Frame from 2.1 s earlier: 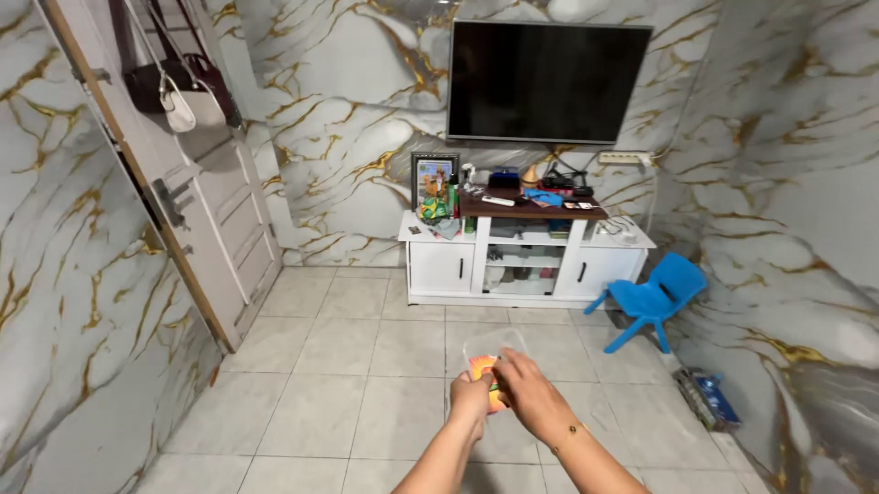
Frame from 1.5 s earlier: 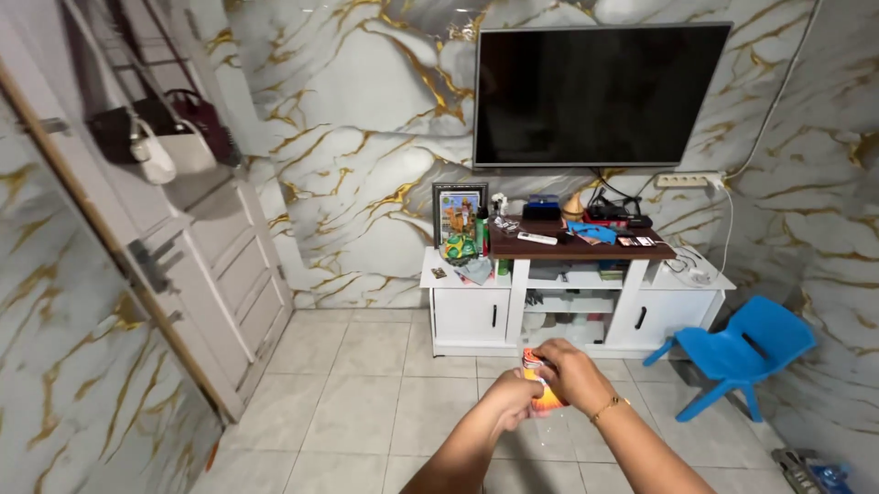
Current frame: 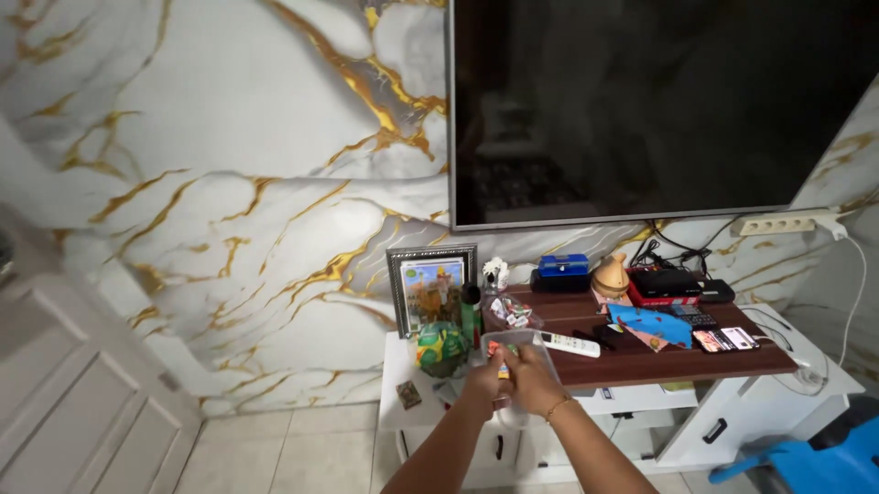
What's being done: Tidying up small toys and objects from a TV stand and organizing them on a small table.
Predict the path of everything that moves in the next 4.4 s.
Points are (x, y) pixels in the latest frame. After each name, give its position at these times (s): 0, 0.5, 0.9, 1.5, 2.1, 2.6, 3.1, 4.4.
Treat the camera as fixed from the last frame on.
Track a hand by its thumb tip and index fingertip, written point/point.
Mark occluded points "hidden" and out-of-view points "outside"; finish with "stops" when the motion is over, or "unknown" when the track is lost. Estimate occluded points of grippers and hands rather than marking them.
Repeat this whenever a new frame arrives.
clear plastic container: (522, 368) (544, 424) (526, 446) (521, 492) outside outside outside outside
orange and yellow packet: (503, 362) (532, 373) (526, 388) (526, 408) (540, 394) (553, 423) (570, 419) (557, 378)
left hand: (500, 356)/(508, 372) (523, 389)/(521, 416) (514, 406)/(510, 419) (514, 461)/(505, 470) (531, 457)/(516, 466) (539, 482)/(524, 481) (540, 476)/(513, 476) (542, 464)/(520, 437)
right hand: (501, 385)/(498, 348) (591, 385)/(591, 376) (584, 464)/(588, 433) (584, 476)/(584, 466) (550, 434)/(546, 417) (583, 424)/(579, 408) (595, 414)/(594, 407) (562, 435)/(564, 432)

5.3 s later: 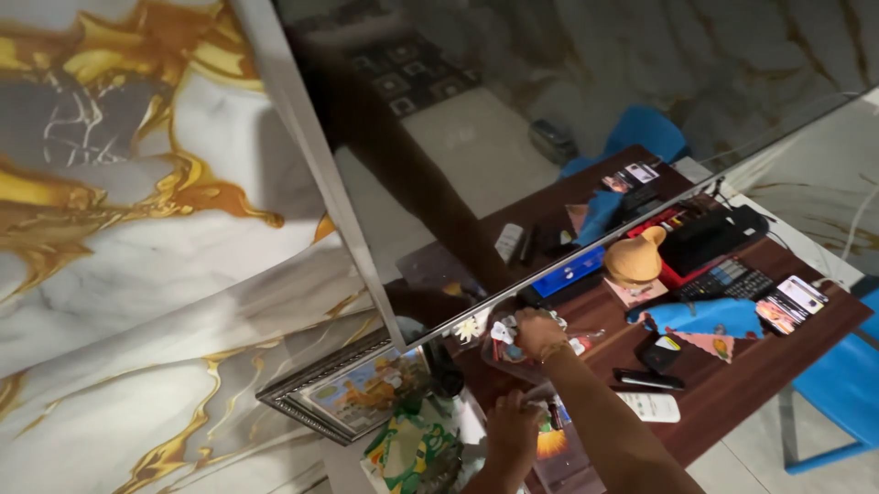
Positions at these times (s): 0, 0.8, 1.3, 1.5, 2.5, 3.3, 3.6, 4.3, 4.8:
clear plastic container: (562, 450) (549, 419) (539, 420) (539, 418) (531, 415) (507, 403) stops
long strip of red and green sachets: (537, 331) (537, 331) (537, 331) (537, 331) (537, 331) (537, 331) (509, 311) (624, 385) (678, 385)
bunch of small batteries: (549, 416) (537, 383) (538, 384) (520, 382) stops
left hand: (537, 424)/(538, 413) (524, 391)/(522, 389) (518, 398)/(519, 389) (516, 392)/(512, 379) (529, 421)/(517, 372) (462, 311)/(464, 298) (464, 312)/(456, 295) (558, 314)/(557, 284) (525, 260)/(539, 267)
right hand: (520, 335)/(519, 328) (553, 373)/(562, 375) (536, 393)/(543, 381) (566, 345)/(567, 338) (616, 361)/(614, 356) (628, 384)/(619, 383) (595, 377)/(591, 371) (553, 338)/(557, 316) (589, 369)/(605, 339)

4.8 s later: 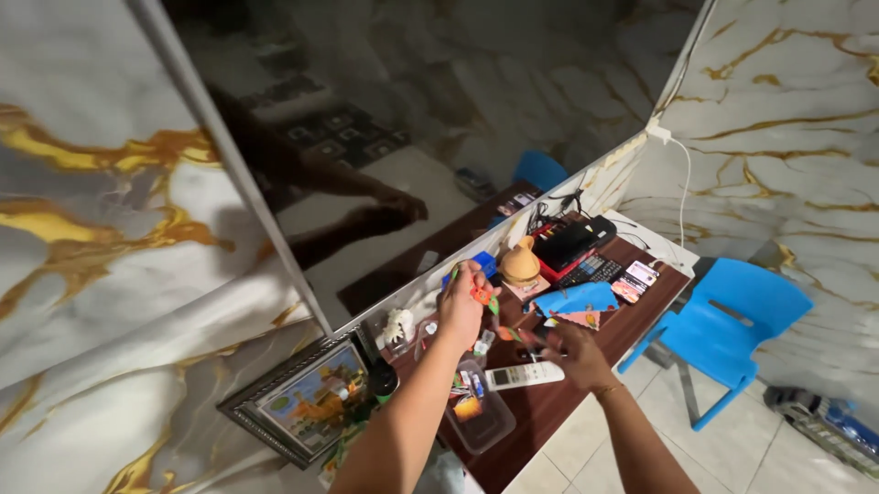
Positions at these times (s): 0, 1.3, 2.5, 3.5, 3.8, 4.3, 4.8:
long strip of red and green sachets: (492, 307) (518, 288) (549, 302) (519, 272) (529, 278) (536, 290) (527, 285)
left hand: (463, 265)/(477, 270) (554, 286)/(561, 273) (575, 282)/(585, 287) (551, 267)/(560, 271) (541, 263)/(559, 251) (545, 280)/(577, 263) (542, 261)/(561, 244)
right hand: (543, 356)/(552, 325) (588, 337)/(596, 325) (591, 273)/(587, 272) (558, 291)/(558, 275) (572, 290)/(566, 294) (588, 290)/(580, 294) (581, 290)/(573, 293)

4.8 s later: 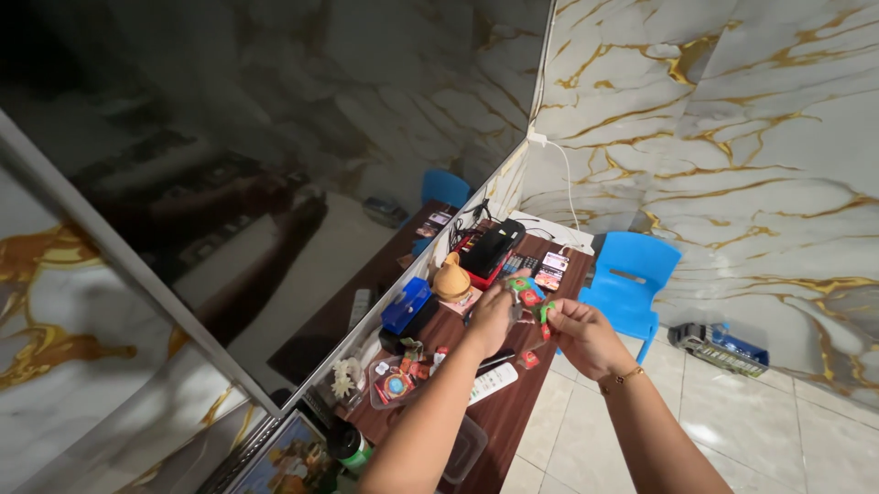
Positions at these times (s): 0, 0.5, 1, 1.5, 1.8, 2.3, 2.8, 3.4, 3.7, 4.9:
blue patterned cloth: (533, 290) (533, 290) (533, 290) (533, 290) (538, 335) (515, 360) (543, 334) (622, 299) stops
long strip of red and green sachets: (532, 305) (515, 313) (522, 312) (506, 321) (494, 355) (478, 387) (456, 381) (480, 367) (495, 357) (501, 316)
left hand: (513, 289)/(527, 272) (486, 275)/(501, 267) (511, 281)/(533, 272) (503, 287)/(514, 277) (493, 320)/(505, 315) (474, 357)/(485, 352) (458, 355)/(463, 343) (484, 331)/(491, 334) (485, 311)/(498, 326) (505, 300)/(499, 305)
right hand: (553, 311)/(547, 315) (533, 328)/(527, 332) (532, 288)/(529, 286) (523, 280)/(521, 284) (533, 351)/(533, 331) (516, 350)/(517, 334) (568, 306)/(568, 302) (493, 329)/(487, 324) (501, 329)/(504, 324) (523, 354)/(504, 327)

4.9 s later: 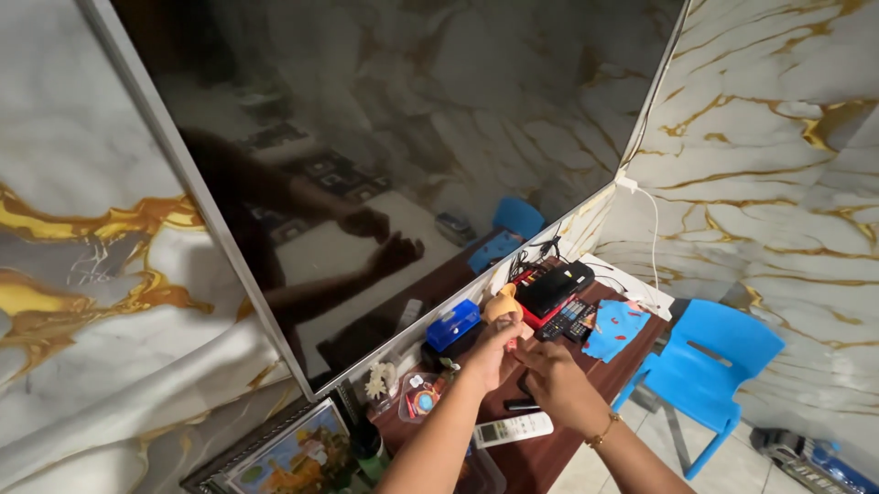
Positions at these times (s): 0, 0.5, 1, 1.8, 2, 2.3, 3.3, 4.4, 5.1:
long strip of red and green sachets: (514, 338) (507, 340) (505, 334) (494, 339) (486, 341) hidden hidden hidden hidden
small red sachet: hidden hidden hidden hidden hidden hidden (542, 362) (522, 338) (516, 360)
left hand: (520, 323)/(514, 327) (505, 315)/(506, 310) (500, 319)/(510, 317) (475, 314)/(505, 322) (475, 310)/(497, 310) (471, 320)/(479, 320) (441, 378)/(452, 395) (514, 358)/(518, 360) (498, 328)/(513, 328)
right hand: (530, 380)/(514, 349) (529, 376)/(516, 358) (517, 346)/(522, 327) (504, 335)/(495, 318) (499, 349)/(483, 331) (487, 354)/(481, 341) (507, 374)/(505, 365) (526, 327)/(516, 313) (520, 358)/(522, 348)

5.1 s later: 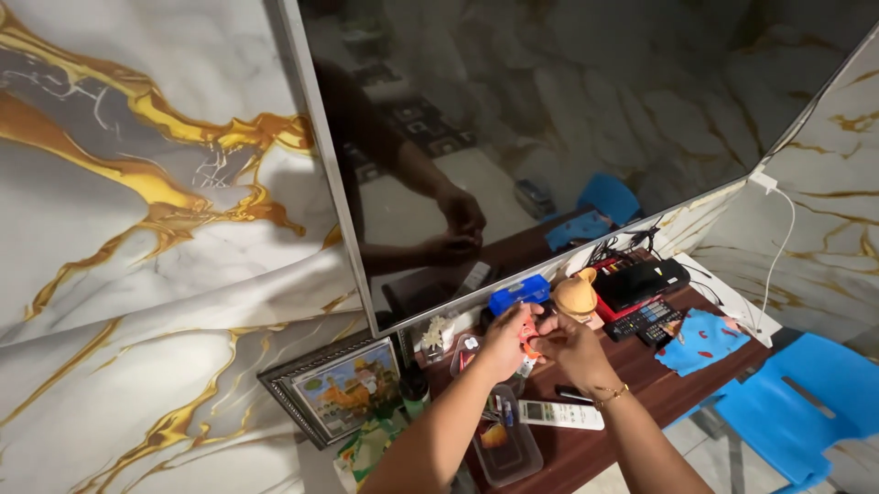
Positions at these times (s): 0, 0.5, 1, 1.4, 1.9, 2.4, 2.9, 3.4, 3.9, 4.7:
small red sachet: (530, 343) (514, 331) (515, 329) (511, 326) (510, 336) hidden hidden hidden hidden hidden
short green and red sachet strip: (521, 323) (521, 323) (521, 323) (521, 323) (521, 323) (521, 323) (521, 323) (534, 333) (543, 311) (577, 315)
left hand: (523, 306)/(538, 311) (497, 288)/(516, 307) (506, 293)/(518, 310) (499, 291)/(519, 310) (491, 290)/(527, 306) (493, 305)/(499, 319) (480, 322)/(485, 339) (499, 336)/(497, 336) (538, 324)/(537, 323) (578, 324)/(573, 311)
right hand: (535, 343)/(541, 333) (524, 339)/(524, 334) (522, 330)/(514, 321) (515, 330)/(506, 311) (525, 326)/(522, 314) (527, 343)/(514, 328) (516, 362)/(525, 334) (540, 331)/(539, 317) (551, 320)/(554, 294) (589, 314)/(584, 314)

